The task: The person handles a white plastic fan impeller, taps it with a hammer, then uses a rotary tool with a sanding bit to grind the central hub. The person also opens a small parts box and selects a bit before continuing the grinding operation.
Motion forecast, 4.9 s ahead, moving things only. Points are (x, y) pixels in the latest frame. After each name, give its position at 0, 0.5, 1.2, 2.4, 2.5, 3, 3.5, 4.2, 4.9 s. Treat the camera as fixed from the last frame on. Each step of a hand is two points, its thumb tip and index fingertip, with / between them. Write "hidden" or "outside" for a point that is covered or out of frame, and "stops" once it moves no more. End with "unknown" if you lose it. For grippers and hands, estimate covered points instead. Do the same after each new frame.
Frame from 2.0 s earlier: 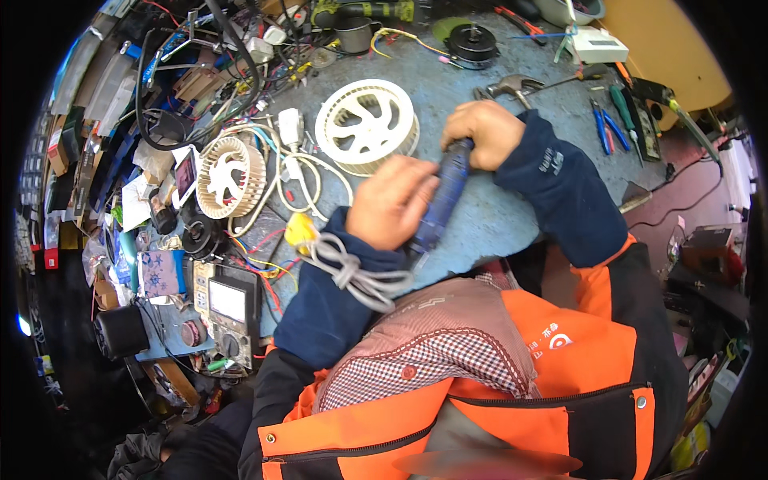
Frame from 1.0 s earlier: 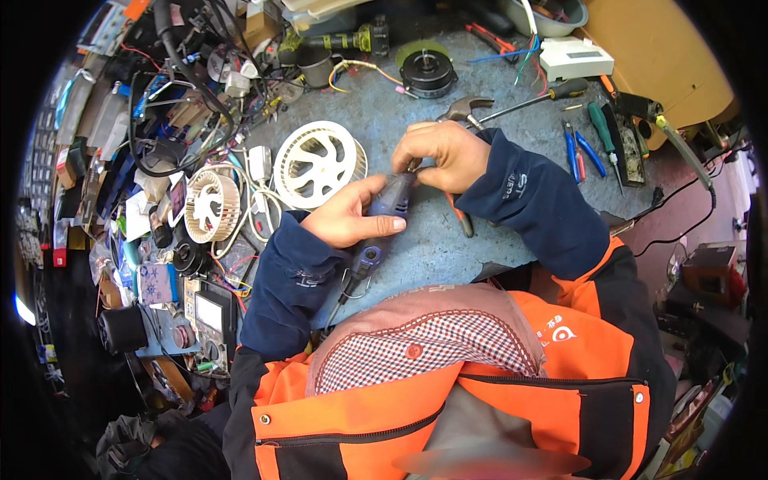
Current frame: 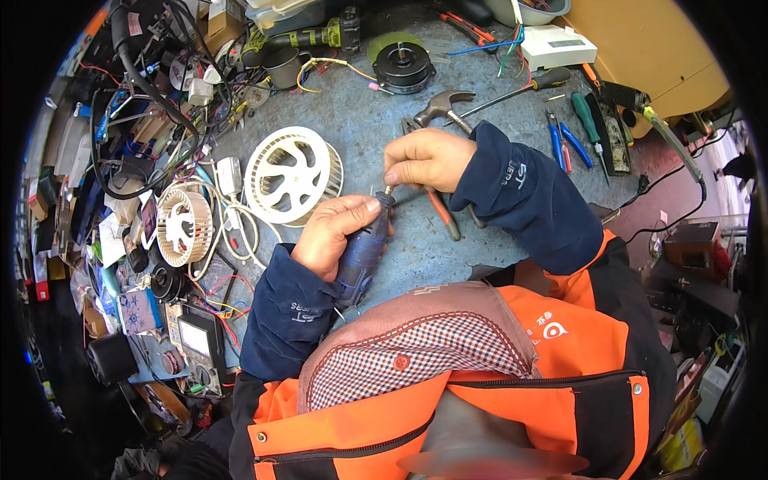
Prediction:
blue corded rotary tool: (364, 250) (359, 253) (337, 250) (329, 233) (334, 270) (355, 257) stops
orange-handled combination pliers: (442, 202) (442, 202) (450, 154) (409, 204) (419, 203) (435, 181) stops
pointed pink grinding bit: hidden hidden (346, 164) (346, 168) (351, 170) (380, 179) (382, 179) (375, 182) hidden
left hand: (376, 202)/(389, 218) (372, 214)/(384, 219) (344, 210)/(352, 208) (349, 224)/(342, 208) (340, 227)/(357, 220) (365, 217)/(378, 216) (368, 211)/(380, 221) stops
right hand: (385, 179)/(396, 185) (383, 185)/(400, 180) (457, 190)/(457, 183) (446, 242)/(403, 224) (454, 237)/(407, 225) (451, 201)/(446, 161) (383, 202)/(368, 189) (381, 191)/(355, 162) (403, 101)/(392, 98)

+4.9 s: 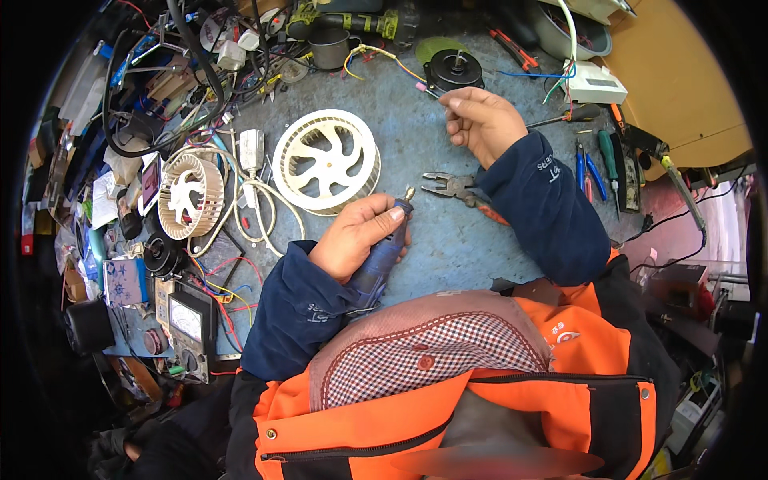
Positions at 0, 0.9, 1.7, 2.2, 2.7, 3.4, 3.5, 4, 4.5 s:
blue corded rotary tool: (380, 252) (385, 255) (378, 256) (378, 256) (377, 258) (378, 258) (378, 257) (391, 258) (397, 254)
cylindrical pink grinding bit: (424, 89) hidden (419, 161) (421, 161) (416, 169) (416, 176) (417, 176) (427, 179) (428, 172)
left hand: (401, 209)/(409, 222) (404, 209)/(410, 225) (394, 209)/(407, 218) (393, 211)/(406, 218) (392, 212)/(405, 219) (393, 212)/(405, 220) (394, 212)/(406, 221) (412, 218)/(419, 225) (420, 209)/(423, 219)
right hand: (450, 108)/(438, 103) (431, 104)/(433, 94) (423, 154)/(412, 151) (423, 155)/(413, 151) (416, 168)/(407, 162) (403, 191)/(390, 168) (401, 194)/(389, 168) (417, 197)/(396, 166) (423, 178)/(403, 167)

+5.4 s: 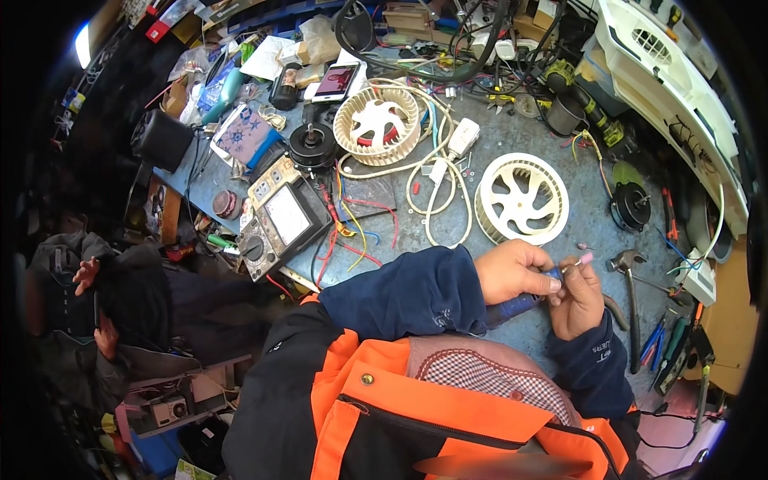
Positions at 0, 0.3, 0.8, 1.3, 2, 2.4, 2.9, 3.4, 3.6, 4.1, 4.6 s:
blue corded rotary tool: (518, 301) (519, 301) (506, 298) (506, 292) (505, 296) (503, 298) (503, 297) (504, 298) (506, 299) (504, 293) (464, 249)
orange-handled combination pliers: (608, 306) (608, 306) (608, 306) (583, 299) (562, 290) (562, 288) (563, 286) (563, 290) (564, 293) (582, 288) (597, 277)
cylindrical pink grinding bit: (584, 259) (585, 255) (565, 252) (557, 244) (555, 239) (557, 241) (558, 241) (562, 244) (565, 246) (563, 240) (455, 57)
left hand: (554, 285)/(556, 288) (553, 287)/(557, 287) (539, 280)/(541, 285) (539, 268)/(539, 277) (525, 260)/(542, 287) (525, 261)/(541, 288) (526, 259)/(543, 287) (530, 262)/(544, 287) (536, 265)/(548, 287) (532, 302)/(544, 280) (491, 214)/(516, 176)
right hand: (572, 264)/(564, 260) (570, 263)/(558, 260) (557, 261)/(540, 256) (576, 326)/(601, 316) (555, 320)/(561, 300) (554, 327)/(561, 291) (558, 330)/(563, 288) (561, 331)/(563, 292) (566, 325)/(564, 301) (580, 322)/(589, 304) (589, 306)/(602, 282)

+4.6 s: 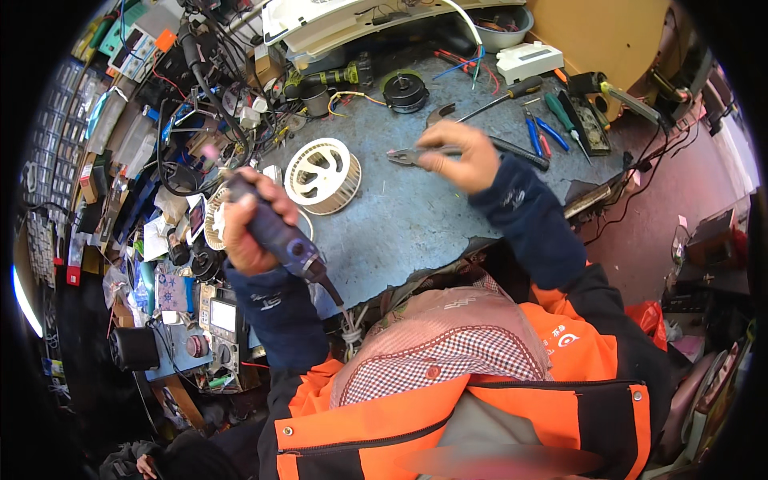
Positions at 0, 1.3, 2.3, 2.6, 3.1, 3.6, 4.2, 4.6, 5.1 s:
blue corded rotary tool: (276, 232) (439, 185) stops
orange-handled combination pliers: (426, 156) (446, 156) stops
cylindrical pink grinding bit: (211, 152) (377, 158) stops
left hand: (245, 203)/(250, 176) (480, 300)/(477, 279) (496, 335)/(501, 291) (494, 277)/(490, 288) (481, 254)/(504, 276) (504, 287)/(507, 276) (498, 267)/(503, 273) (510, 281)/(505, 280) (506, 287)/(500, 284)
right hand: (422, 176)/(415, 154) (532, 247)/(522, 252) (509, 278)/(504, 261) (504, 288)/(499, 266) (521, 281)/(514, 268) (526, 274)/(522, 262) (525, 269)/(526, 264) (528, 269)/(530, 264) (522, 268)/(527, 257)

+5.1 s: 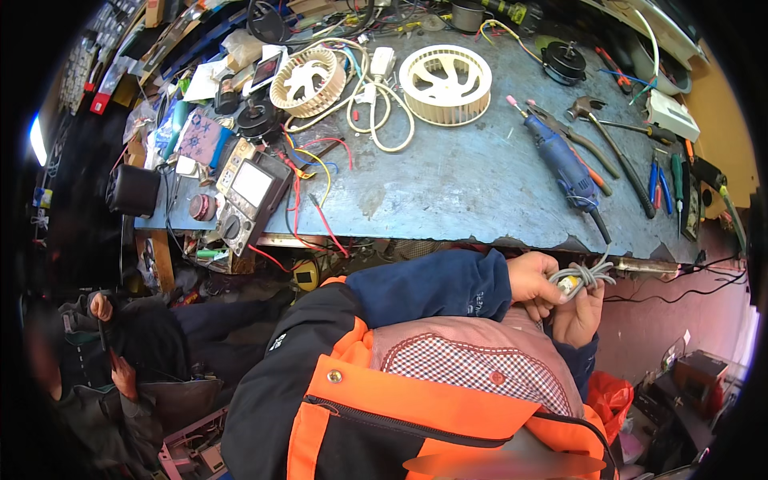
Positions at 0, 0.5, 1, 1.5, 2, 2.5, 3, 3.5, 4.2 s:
blue corded rotary tool: (562, 162) (562, 162) (560, 152) (562, 162) (547, 162) (554, 179) (576, 203) (668, 205) (618, 56)
cylindrical pink grinding bit: (512, 101) (512, 101) (517, 96) (516, 97) (492, 84) (519, 64) (547, 90) (551, 104) (557, 123)
white plastic fan impeller: (445, 84) (445, 84) (445, 84) (445, 84) (445, 84) (445, 84) (445, 84) (445, 84) (474, 114)
left hand: (564, 297)/(557, 290) (581, 287)/(605, 269) (592, 238)/(597, 220) (560, 198)/(595, 184) (542, 171)/(584, 161) (571, 184)/(593, 187) (580, 203)/(602, 203) (600, 172)/(644, 120) (437, 92)/(437, 68)
right hand: (581, 287)/(590, 280) (590, 321)/(586, 315) (567, 383)/(569, 383) (546, 348)/(556, 344) (632, 316)/(636, 303) (629, 278)/(619, 272) (640, 276)/(645, 273) (663, 216)/(688, 159) (642, 44)/(621, 19)

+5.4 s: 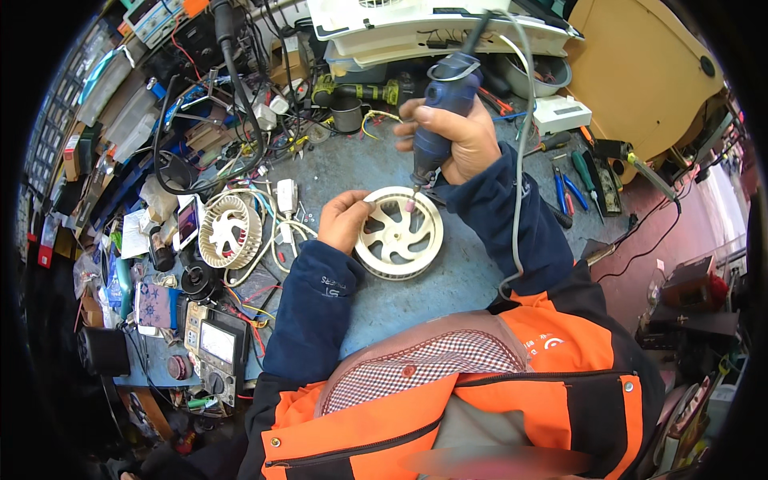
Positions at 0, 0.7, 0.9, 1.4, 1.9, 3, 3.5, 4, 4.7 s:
blue corded rotary tool: (443, 118) (437, 141) (415, 165) (446, 161) (422, 194) (426, 204) (482, 161) (491, 155) (437, 205)
cylindrical pink grinding bit: (410, 205) (425, 213) (422, 238) (404, 233) (376, 247) (377, 238) (408, 214) (424, 214) (384, 239)
white plastic fan impeller: (398, 232) (390, 243) (390, 243) (390, 243) (402, 237) (410, 238) stops
left hand: (370, 207)/(377, 199) (367, 189)/(356, 163) (385, 162)/(380, 133) (351, 149)/(346, 123) (382, 218)/(391, 201) (385, 220)/(400, 203) (385, 220)/(404, 200) (384, 221)/(400, 203) (390, 222)/(407, 205)
right hand: (415, 115)/(420, 91) (412, 171)/(404, 125) (397, 204)/(383, 156) (441, 201)/(387, 128) (429, 216)/(403, 137) (423, 213)/(416, 145) (509, 139)/(487, 106) (509, 124)/(494, 107) (437, 218)/(424, 150)

